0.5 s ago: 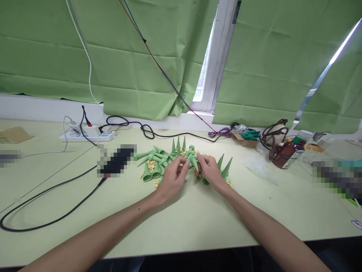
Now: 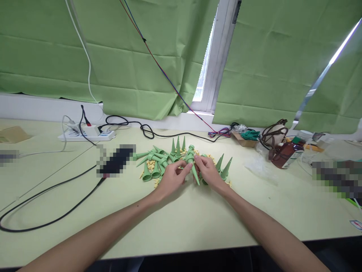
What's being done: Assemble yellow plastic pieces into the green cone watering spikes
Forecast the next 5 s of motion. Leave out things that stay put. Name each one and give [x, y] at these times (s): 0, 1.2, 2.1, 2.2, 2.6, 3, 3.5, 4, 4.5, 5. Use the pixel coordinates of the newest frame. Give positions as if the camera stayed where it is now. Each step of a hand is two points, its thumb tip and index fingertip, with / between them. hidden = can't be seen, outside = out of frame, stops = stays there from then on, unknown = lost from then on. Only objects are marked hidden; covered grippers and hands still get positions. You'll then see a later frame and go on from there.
green cone watering spike: [194, 171] [191, 162] [191, 165] [191, 165] [191, 165] [191, 168] [193, 169] [192, 164] stops
left hand: [193, 166]/[188, 174] [193, 170]/[187, 168] [188, 172]/[190, 166] [186, 170]/[190, 165] [187, 160]/[187, 172] [191, 161]/[192, 180] [192, 164]/[192, 179] [194, 169]/[192, 168] [190, 169]/[194, 167] [190, 171]/[195, 164]

